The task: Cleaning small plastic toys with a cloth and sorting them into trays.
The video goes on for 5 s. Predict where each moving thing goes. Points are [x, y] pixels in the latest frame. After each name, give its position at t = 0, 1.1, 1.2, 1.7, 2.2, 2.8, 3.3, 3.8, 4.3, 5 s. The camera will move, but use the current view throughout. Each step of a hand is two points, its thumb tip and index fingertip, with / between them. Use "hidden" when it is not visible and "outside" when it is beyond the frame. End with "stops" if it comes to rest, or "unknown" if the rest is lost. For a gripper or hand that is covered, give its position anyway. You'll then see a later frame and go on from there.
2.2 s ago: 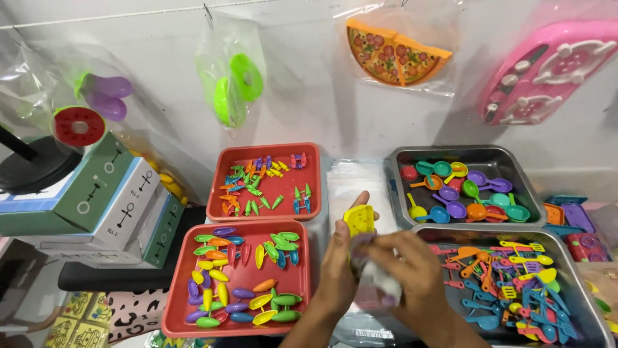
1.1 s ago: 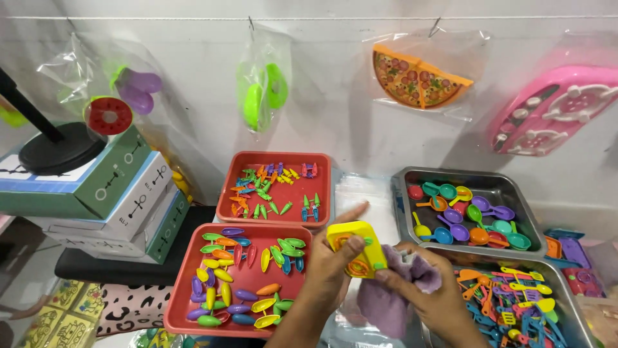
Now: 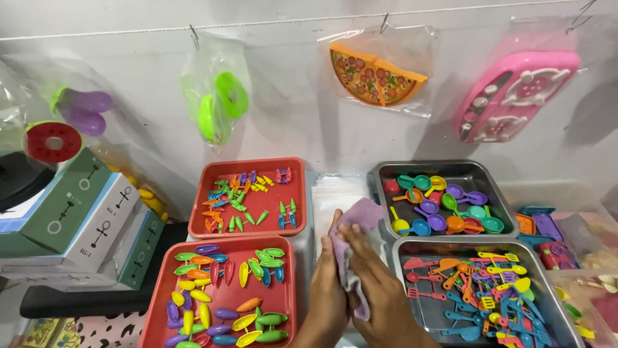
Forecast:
yellow toy stove: hidden [358, 261] [342, 249] [331, 253] [317, 234] [327, 238] [333, 239] [334, 239] [329, 241] [332, 257]
purple and grey cloth: [354, 246] [401, 279] [381, 271] [355, 290] [346, 263] [357, 269] [358, 258] [357, 263] [348, 277] [361, 289]
left hand: [320, 241]/[342, 216] [341, 260]/[356, 223] [320, 252]/[348, 222] [303, 235]/[332, 209] [302, 237]/[333, 205] [321, 242]/[348, 210] [322, 245]/[357, 252] [326, 243]/[345, 215] [312, 244]/[338, 209] [300, 242]/[324, 207]
right hand: [348, 293]/[338, 248] [381, 295]/[386, 293] [362, 295]/[365, 281] [357, 314]/[349, 297] [356, 316]/[339, 285] [341, 312]/[339, 271] [347, 300]/[349, 270] [355, 290]/[346, 247] [340, 304]/[335, 274] [354, 297]/[358, 297]

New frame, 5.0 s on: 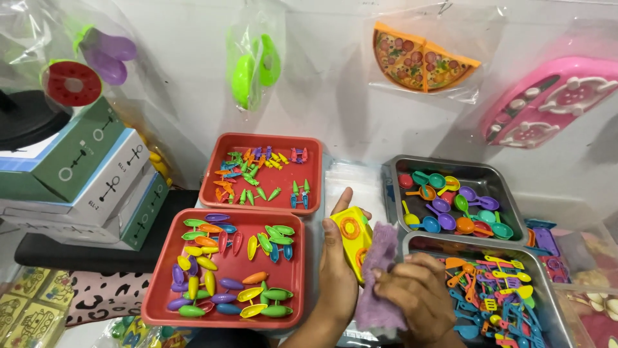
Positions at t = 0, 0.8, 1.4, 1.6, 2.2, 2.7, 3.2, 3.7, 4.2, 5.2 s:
yellow toy stove: [353, 242] [351, 232] [351, 223] [359, 222] [358, 237] [364, 226] [366, 245] [361, 226] [364, 253] [354, 242]
purple and grey cloth: [380, 277] [376, 248] [372, 253] [379, 240] [382, 252] [384, 251] [388, 251] [381, 254] [388, 248] [389, 246]
left hand: [324, 222]/[348, 191] [337, 223]/[358, 192] [345, 224]/[364, 193] [358, 229]/[378, 221] [343, 226]/[352, 188] [361, 231]/[377, 200] [365, 238]/[376, 197] [351, 237]/[372, 196] [385, 256]/[392, 242] [337, 224]/[364, 193]
right hand: [373, 285]/[376, 285] [360, 287]/[385, 249] [357, 304]/[370, 259] [355, 284]/[391, 255] [364, 277]/[397, 264] [359, 276]/[399, 271] [358, 284]/[412, 249] [365, 287]/[385, 285] [351, 291]/[393, 272] [369, 277]/[379, 250]

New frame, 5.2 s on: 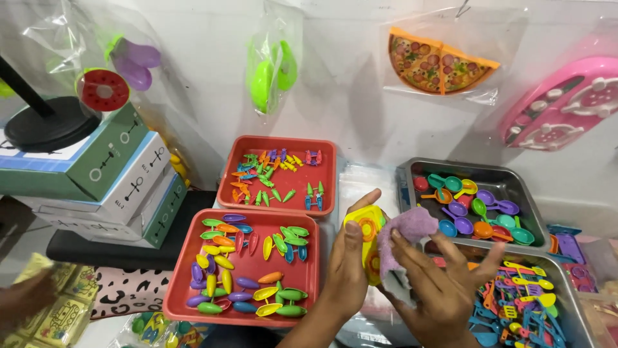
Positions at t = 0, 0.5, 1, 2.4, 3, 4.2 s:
yellow toy stove: [368, 241] [349, 222] [357, 221] [364, 261] stops
purple and grey cloth: [403, 246] [364, 265] [370, 260] [409, 241] [393, 271] [398, 265]
left hand: [352, 222]/[378, 193] [321, 219]/[353, 199] [330, 218]/[367, 200] [388, 237]/[392, 231] [382, 230]/[385, 241] [377, 237]/[381, 241]
right hand: [382, 277]/[392, 250] [372, 303]/[362, 268] [374, 291]/[362, 258] [429, 248]/[432, 235] [426, 288]/[407, 276] [412, 257]/[411, 245]

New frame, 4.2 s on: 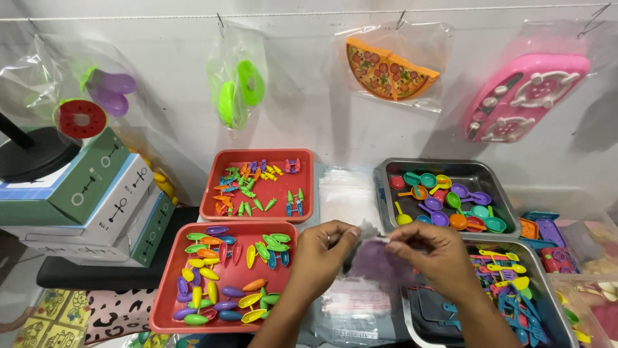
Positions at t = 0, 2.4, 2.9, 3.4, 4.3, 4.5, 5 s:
purple and grey cloth: [378, 261] hidden hidden [311, 217] [357, 233] [356, 238] [352, 242]
small purple toy pot: hidden hidden hidden [597, 293] [370, 212] [372, 220] [363, 235]
right hand: [390, 252]/[389, 240] [565, 344]/[577, 338] [545, 311]/[541, 305] [587, 310]/[606, 295] [366, 232]/[370, 198] [368, 242]/[372, 205] [359, 255]/[358, 220]

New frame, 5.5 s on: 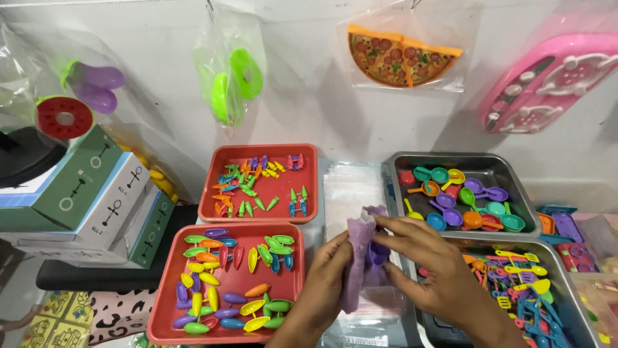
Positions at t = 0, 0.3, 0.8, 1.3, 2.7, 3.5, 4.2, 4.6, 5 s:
purple and grey cloth: [361, 256] [387, 265] [362, 252] [371, 256] [361, 258] [378, 265] [367, 235] [373, 260] [370, 255]
small purple toy pot: [379, 252] [395, 249] [379, 256] hidden [371, 241] [388, 254] [381, 244] [383, 257] [380, 247]
left hand: [353, 245]/[372, 236] [379, 263]/[392, 249] [360, 253]/[355, 254] [374, 258]/[366, 254] [363, 251]/[358, 246] [356, 269]/[374, 238] [361, 250]/[366, 221] [362, 266]/[368, 242] [366, 256]/[365, 244]
right hand: [387, 276]/[371, 240] [399, 254]/[396, 236] [380, 269]/[373, 244] [386, 258]/[384, 241] [381, 254]/[371, 240] [395, 251]/[382, 233] [387, 253]/[376, 227] [384, 261]/[379, 268] [387, 255]/[370, 255]

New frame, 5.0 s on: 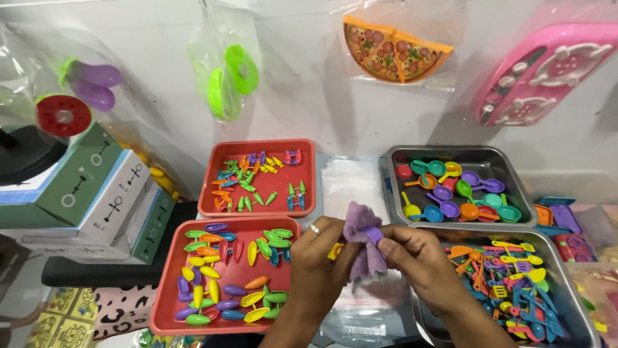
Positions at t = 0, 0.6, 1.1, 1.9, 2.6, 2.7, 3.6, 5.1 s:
purple and grey cloth: [364, 244] [364, 246] [369, 250] [364, 250] [372, 255] [368, 250] [380, 248] [270, 196]
small purple toy pot: [375, 237] [373, 234] [375, 239] [378, 248] [381, 253] [378, 247] hidden [356, 203]
left hand: [361, 245]/[359, 233] [358, 244]/[353, 234] [362, 253]/[366, 233] [367, 256]/[365, 236] [365, 252]/[365, 233] [361, 247]/[361, 228] [370, 252]/[369, 233] [247, 194]/[257, 179]
right hand: [382, 244]/[365, 245] [385, 235]/[369, 245] [382, 241]/[367, 247] [385, 241]/[387, 266] [388, 231]/[379, 260] [385, 238]/[368, 242] [393, 231]/[386, 264] [348, 259]/[352, 221]

